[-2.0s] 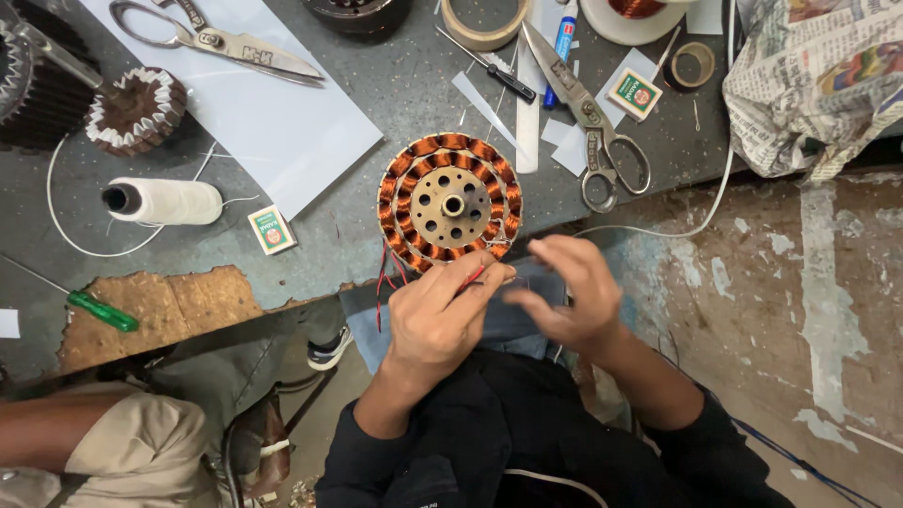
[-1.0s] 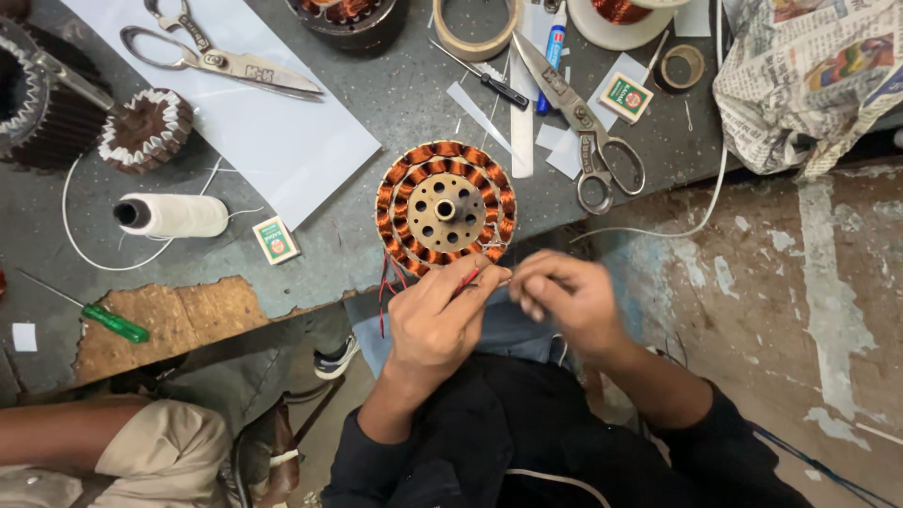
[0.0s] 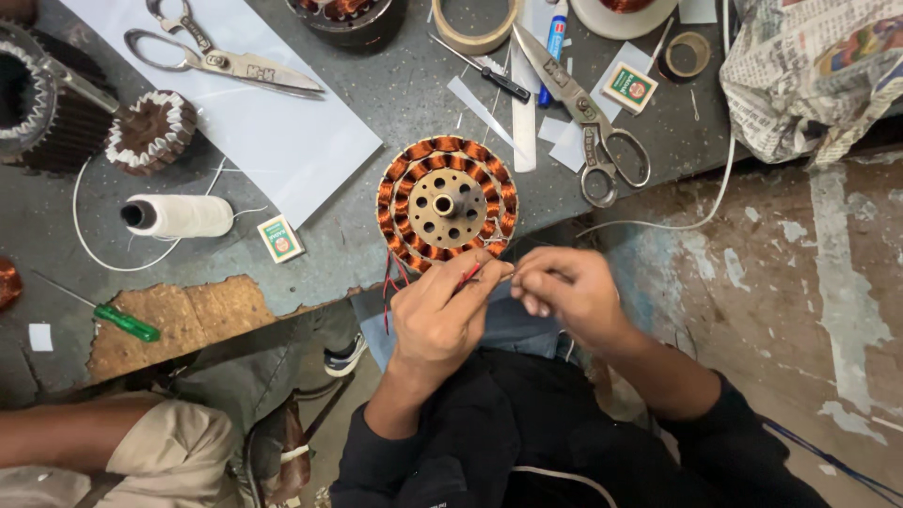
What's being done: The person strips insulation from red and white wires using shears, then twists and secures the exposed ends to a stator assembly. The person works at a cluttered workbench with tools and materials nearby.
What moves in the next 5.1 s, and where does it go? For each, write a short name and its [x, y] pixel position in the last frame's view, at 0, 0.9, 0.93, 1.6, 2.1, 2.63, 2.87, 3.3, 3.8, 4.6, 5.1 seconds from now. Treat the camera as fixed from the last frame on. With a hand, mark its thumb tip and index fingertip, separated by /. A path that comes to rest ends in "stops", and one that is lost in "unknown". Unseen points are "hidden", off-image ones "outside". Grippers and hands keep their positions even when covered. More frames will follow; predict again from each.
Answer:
red insulated lead wires: [470, 272] [469, 274] [469, 274] [468, 276] [470, 275] [472, 273] [472, 275] [473, 273] [475, 275] [478, 270] [487, 337]
thin dark wire with bare end: [512, 272] [513, 272] [512, 271] [512, 274] [511, 274] [514, 273] [511, 276] [513, 271] [517, 268] [517, 265] [514, 308]
left hand: [489, 277]/[501, 261] [488, 276]/[501, 261] [489, 276]/[500, 260] [491, 276]/[500, 261] [488, 276]/[501, 261] [490, 278]/[499, 262] [486, 278]/[498, 263] [488, 278]/[498, 261] [492, 277]/[501, 262] [493, 278]/[500, 262] [500, 325]/[498, 304]
right hand: [518, 297]/[526, 262] [521, 277]/[528, 265] [521, 280]/[526, 266] [515, 294]/[529, 258] [514, 287]/[524, 260] [518, 270]/[528, 257] [516, 289]/[520, 270] [525, 265]/[529, 259] [525, 268]/[530, 267] [526, 266]/[526, 258] [514, 360]/[526, 310]

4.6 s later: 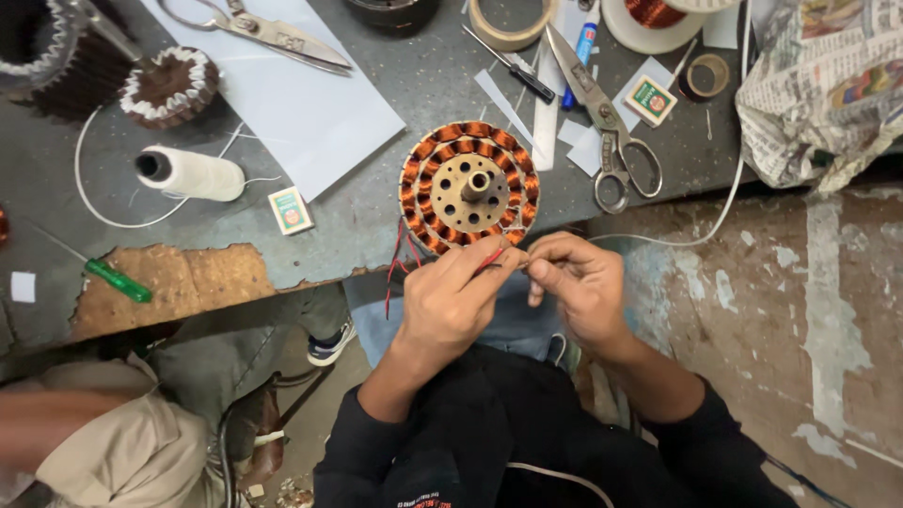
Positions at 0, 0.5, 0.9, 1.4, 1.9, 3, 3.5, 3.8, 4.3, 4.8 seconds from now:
red insulated lead wires: [490, 260] [496, 324] [530, 320] [482, 343] [479, 299] [492, 281] [487, 244] [479, 242] [485, 245] [490, 241]
thin dark wire with bare end: [526, 260] [525, 298] [555, 321] [561, 309] [552, 311] [552, 252] [545, 242] stops
left hand: [503, 269]/[514, 252] [509, 314]/[511, 292] [545, 340]/[539, 332] [547, 385]/[534, 338] [517, 319]/[528, 302] [509, 270]/[533, 244] [521, 253]/[531, 232] [520, 252]/[524, 233] [512, 258]/[529, 234] [512, 253]/[525, 228]
right hand: [533, 263]/[533, 256] [521, 349]/[536, 301] [558, 299]/[568, 298] [626, 335]/[632, 327] [544, 232]/[560, 212] [560, 225]/[570, 216] [550, 245]/[566, 246] [557, 244]/[571, 239] [562, 238]/[571, 229] [550, 224]/[557, 216]

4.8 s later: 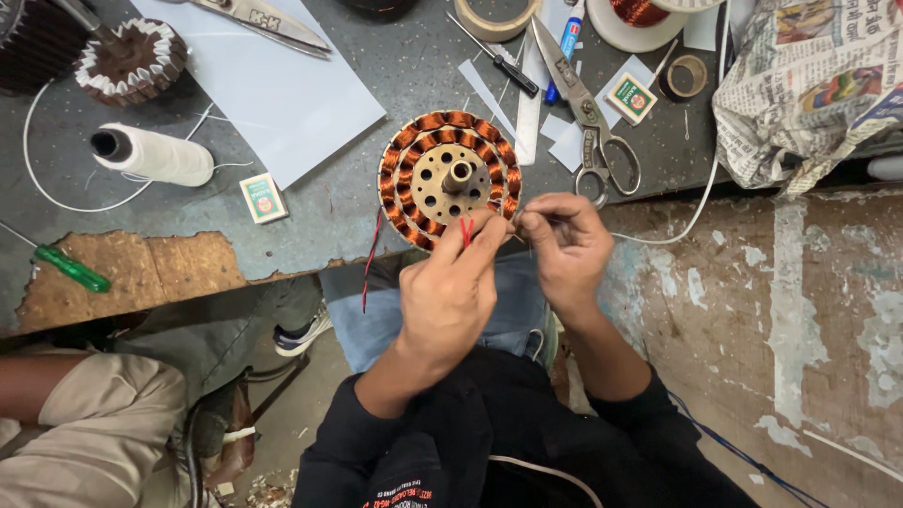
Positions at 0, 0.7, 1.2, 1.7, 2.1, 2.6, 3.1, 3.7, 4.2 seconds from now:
right hand: [529, 217]/[535, 209] [544, 216]/[556, 209] [533, 241]/[546, 238] [531, 236]/[545, 232] [505, 257]/[517, 252] [515, 255]/[530, 252] [536, 237]/[547, 234] [537, 218]/[553, 200] [534, 225]/[530, 230]

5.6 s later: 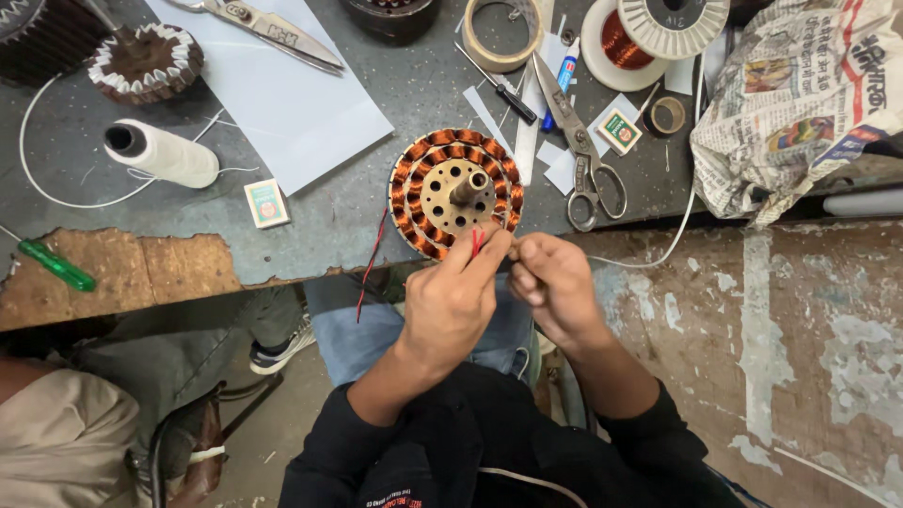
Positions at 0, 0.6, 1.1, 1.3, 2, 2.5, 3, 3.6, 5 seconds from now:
right hand: [517, 252]/[523, 238] [509, 251]/[521, 235] [522, 245]/[529, 243] [525, 245]/[519, 242] [511, 257]/[521, 245] [523, 250]/[527, 248] [523, 244]/[532, 239] [504, 267]/[543, 233] [512, 246]/[530, 245]

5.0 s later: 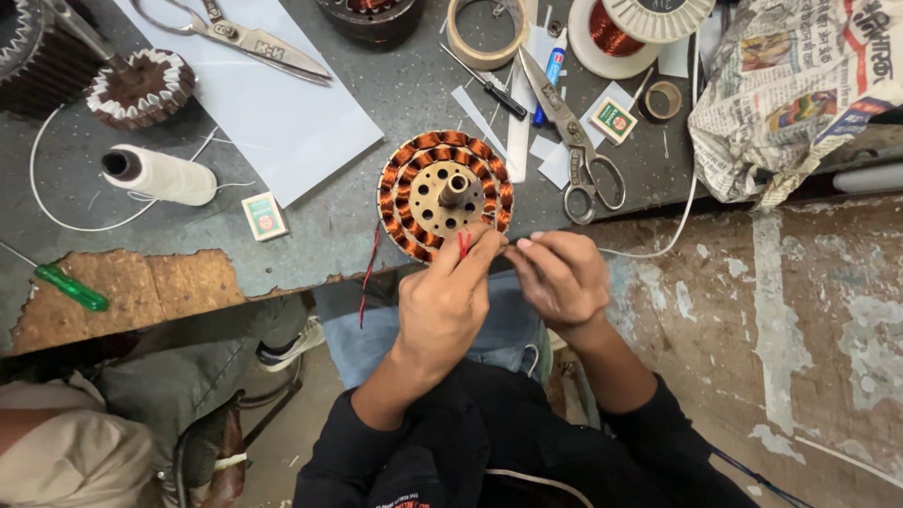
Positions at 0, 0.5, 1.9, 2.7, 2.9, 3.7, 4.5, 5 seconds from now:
right hand: [508, 243]/[524, 240] [505, 264]/[528, 236] [522, 247]/[540, 229] [509, 245]/[528, 239] [505, 256]/[514, 239] [510, 258]/[505, 243] [505, 257]/[528, 248] [519, 251]/[510, 255]

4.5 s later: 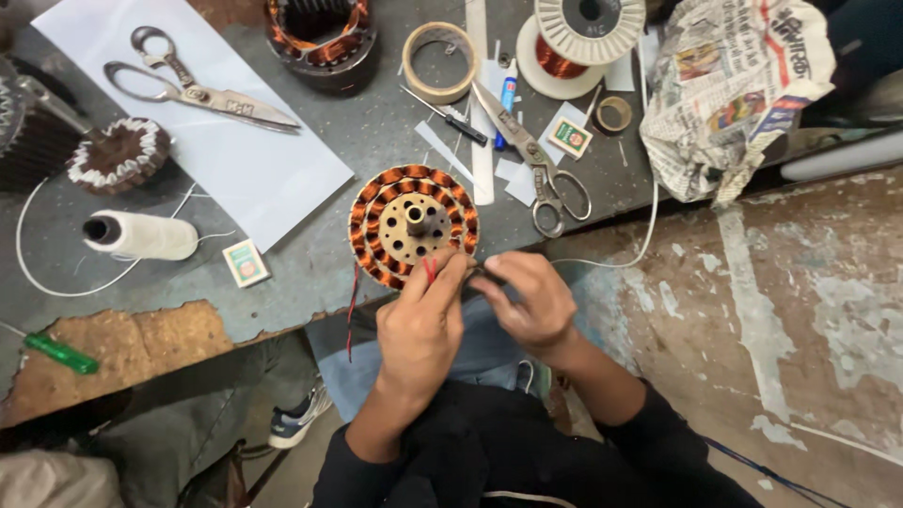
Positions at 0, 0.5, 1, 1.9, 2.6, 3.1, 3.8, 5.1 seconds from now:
red insulated lead wires: [432, 271] [430, 274] [433, 269] [441, 266] [466, 206] [467, 210] [453, 257] [434, 266]
thin dark wire with bare end: [477, 267] [473, 268] [477, 265] [482, 261] [496, 205] [507, 202] [486, 252] [476, 260]
left hand: [456, 279]/[464, 256] [456, 280]/[463, 257] [457, 280]/[466, 257] [458, 284]/[469, 253] [479, 244]/[484, 209] [478, 242]/[484, 211] [467, 278]/[474, 249] [453, 275]/[463, 252]
right hand: [481, 276]/[500, 264] [495, 268]/[487, 273] [487, 261]/[493, 258] [492, 260]/[492, 257] [510, 214]/[509, 213] [522, 211]/[517, 214] [497, 256]/[500, 251] [485, 261]/[493, 253]

